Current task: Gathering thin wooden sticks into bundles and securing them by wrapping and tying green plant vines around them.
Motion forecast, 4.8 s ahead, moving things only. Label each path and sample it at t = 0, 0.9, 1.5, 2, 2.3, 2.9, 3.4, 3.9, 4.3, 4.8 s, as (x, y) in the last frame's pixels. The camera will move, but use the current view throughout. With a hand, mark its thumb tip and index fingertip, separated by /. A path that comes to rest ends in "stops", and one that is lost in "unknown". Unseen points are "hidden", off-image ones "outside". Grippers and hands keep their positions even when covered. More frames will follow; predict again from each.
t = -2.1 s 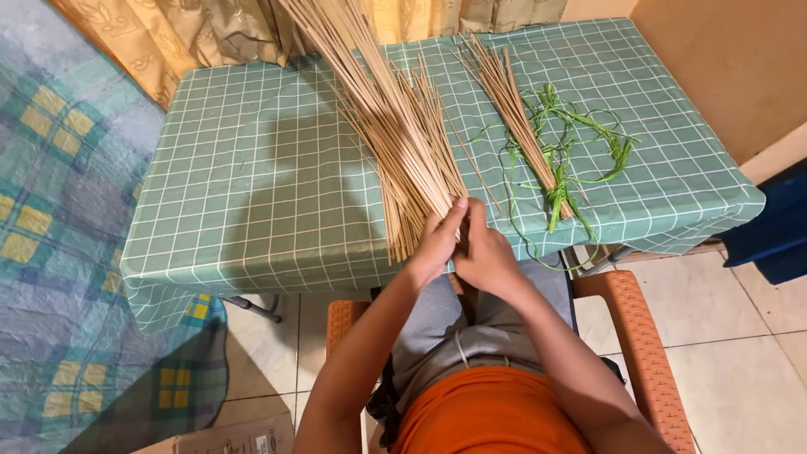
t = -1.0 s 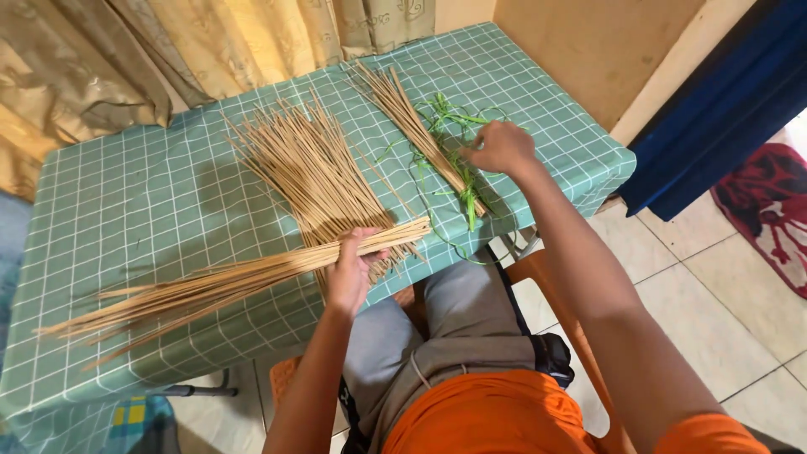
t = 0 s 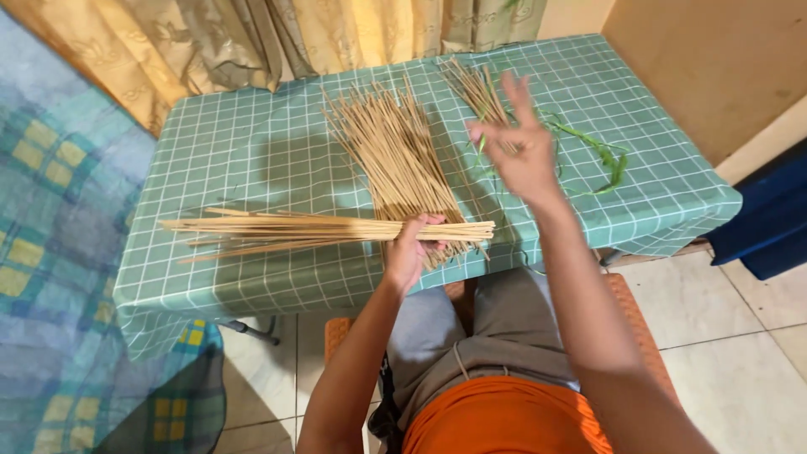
bundle of thin wooden sticks: (334, 230) (354, 222) (349, 219) (348, 224) (334, 236) (321, 226) (308, 212) (312, 230) (295, 219) (329, 207)
green vine strand: (494, 139) (476, 166) (466, 194) (441, 236) (435, 237) (434, 225) (423, 206) (427, 196) (450, 225) (455, 224)
left hand: (422, 218)/(437, 225) (429, 224)/(440, 234) (428, 221)/(440, 232) (423, 215)/(435, 223) (402, 208)/(418, 213) (424, 212)/(424, 204) (405, 189)/(416, 186) (406, 188)/(415, 197) (436, 212)/(434, 225) (439, 210)/(442, 221)
right hand: (485, 135)/(472, 129) (514, 191)/(506, 178) (473, 233)/(466, 209) (471, 260)/(461, 256) (468, 265)/(457, 260) (463, 222)/(452, 231) (441, 248)/(431, 247) (455, 240)/(434, 240) (473, 228)/(465, 229) (468, 225)/(452, 223)

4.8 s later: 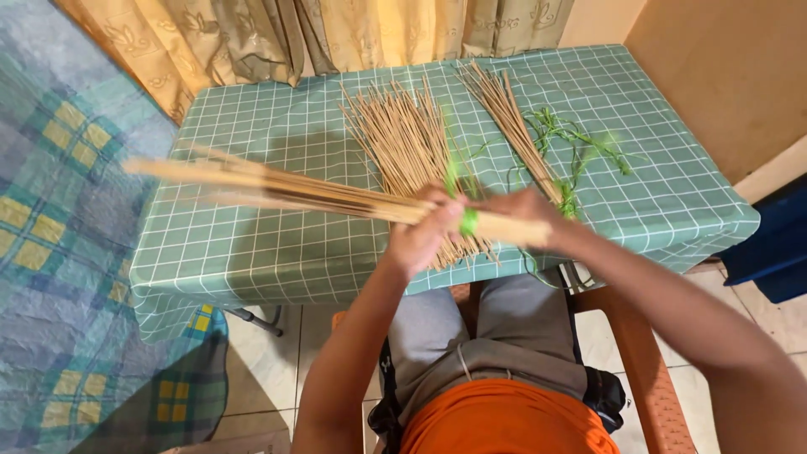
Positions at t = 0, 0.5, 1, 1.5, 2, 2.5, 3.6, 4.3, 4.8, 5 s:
bundle of thin wooden sticks: (347, 199) (327, 191) (316, 205) (350, 201) (350, 195) (335, 171) (307, 228) (310, 221) (303, 213) (302, 213)
green vine strand: (469, 222) (459, 208) (455, 214) (466, 225) (475, 211) (483, 211) (447, 218) (443, 239) (449, 235) (450, 236)
left hand: (454, 207)/(456, 218) (439, 192)/(449, 187) (441, 202)/(452, 194) (458, 210)/(459, 213) (465, 195)/(469, 191) (477, 190)/(475, 183) (454, 222)/(458, 220) (451, 215)/(449, 225) (470, 220)/(460, 228) (467, 222)/(457, 229)
right hand: (481, 224)/(466, 221) (472, 211)/(477, 215) (474, 223)/(469, 222) (485, 217)/(474, 223) (487, 225)/(476, 229) (483, 233)/(480, 233) (456, 216)/(463, 208) (454, 238)/(452, 229) (465, 231)/(462, 216) (464, 233)/(452, 216)

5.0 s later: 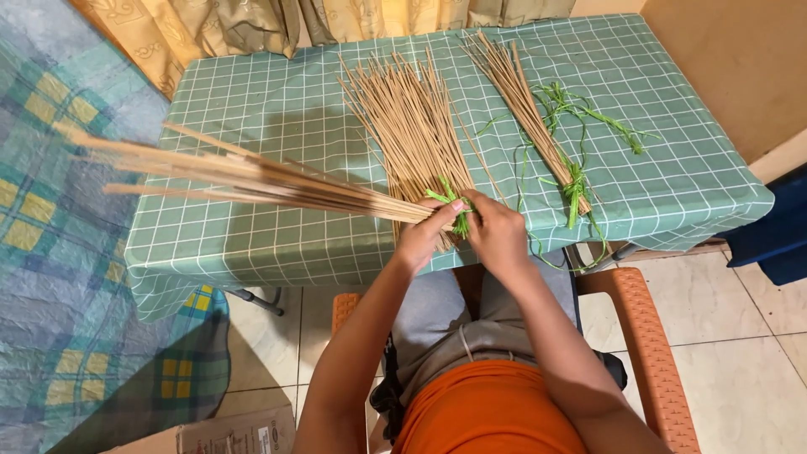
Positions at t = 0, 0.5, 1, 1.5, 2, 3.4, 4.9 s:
bundle of thin wooden sticks: (303, 189) (307, 177) (326, 163) (339, 139) (392, 123) (503, 123) (503, 123)
green vine strand: (458, 216) (447, 219) (447, 222) (452, 231) (474, 212) (535, 176) (535, 176)
left hand: (477, 201)/(465, 209) (457, 196)/(452, 203) (436, 189)/(429, 198) (453, 195)/(441, 200) (462, 202)/(451, 187) (411, 183)/(418, 168) (421, 175)/(431, 180)
right hand: (471, 213)/(460, 195) (461, 218)/(465, 224) (470, 232)/(480, 245) (458, 247)/(472, 227) (461, 232)/(457, 196) (471, 184)/(476, 159) (455, 254)/(457, 244)

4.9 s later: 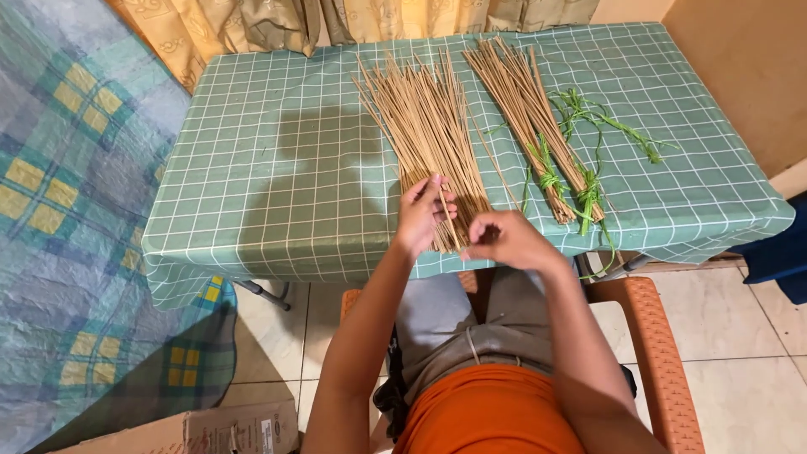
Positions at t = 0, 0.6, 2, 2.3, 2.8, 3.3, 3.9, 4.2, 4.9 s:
small bunch of thin wooden sticks: (431, 145) (441, 149) (437, 130) (445, 142) (449, 136) (434, 140) (440, 137) (433, 137) (437, 131)
left hand: (434, 175)/(444, 181) (445, 179)/(455, 185) (421, 170)/(452, 171) (442, 181)/(456, 179) (446, 182)/(460, 178) (444, 184)/(453, 186) (448, 186)/(456, 186) (447, 185)/(455, 184) (426, 171)/(457, 172)
right hand: (465, 255)/(468, 245) (455, 241)/(466, 225) (491, 214)/(492, 194) (448, 228)/(461, 211) (454, 221)/(465, 211) (450, 240)/(462, 222) (455, 236)/(465, 228) (456, 229)/(468, 225) (484, 222)/(492, 214)

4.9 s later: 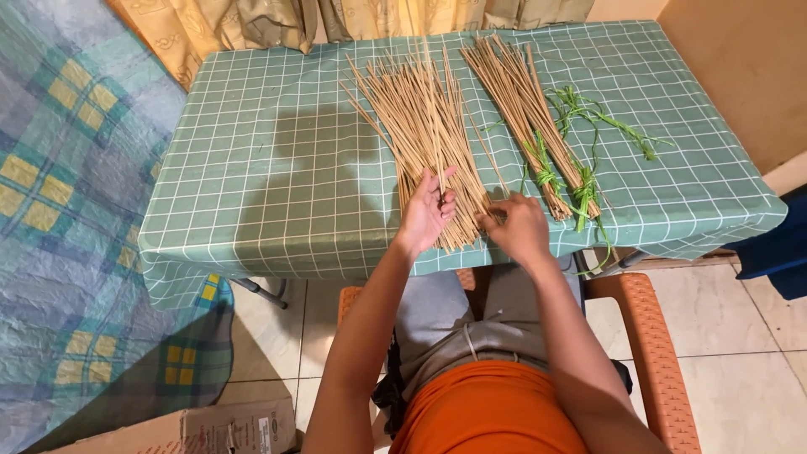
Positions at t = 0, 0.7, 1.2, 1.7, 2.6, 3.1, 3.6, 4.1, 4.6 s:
small bunch of thin wooden sticks: (435, 126) (435, 126) (434, 126) (438, 123) (436, 145) (428, 133) (440, 139) (436, 132) (435, 131)
left hand: (424, 167)/(455, 167) (427, 167)/(455, 167) (426, 167)/(455, 168) (433, 174)/(456, 169) (450, 184)/(457, 181) (449, 183)/(454, 176) (455, 188)/(459, 179) stops
right hand: (482, 217)/(490, 210) (515, 199)/(513, 203) (527, 190)/(528, 195) (488, 204)/(484, 205) (452, 266)/(463, 242) (455, 243)/(462, 232) (457, 237)/(459, 226) (470, 228)/(467, 225) (465, 237)/(464, 229)

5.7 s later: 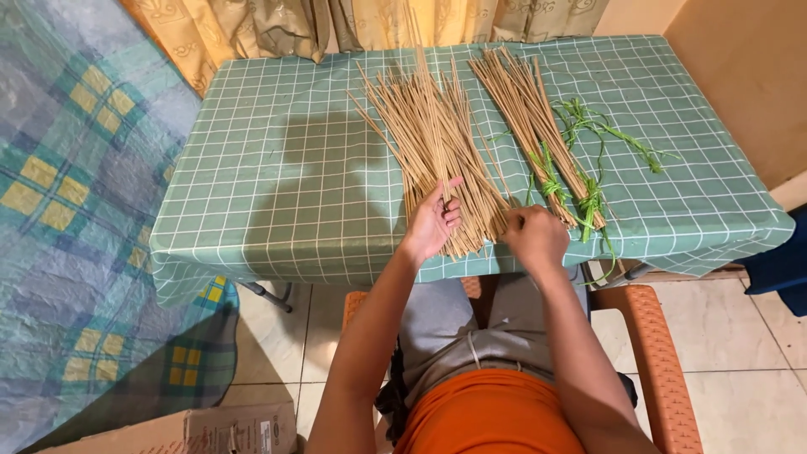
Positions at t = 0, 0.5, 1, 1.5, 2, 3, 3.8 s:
small bunch of thin wooden sticks: (434, 124) (434, 120) (437, 130) (431, 143) (424, 132) (432, 118) (432, 117)
left hand: (438, 179)/(460, 178) (439, 178)/(461, 178) (442, 181)/(467, 183) (441, 181)/(454, 202) (432, 181)/(446, 196) (435, 178)/(453, 195) (441, 176)/(464, 192)
right hand: (512, 216)/(510, 221) (544, 199)/(542, 207) (465, 228)/(467, 238) (452, 244)/(460, 252) (453, 253)/(465, 249) (514, 218)/(519, 215) (487, 225)/(480, 224)

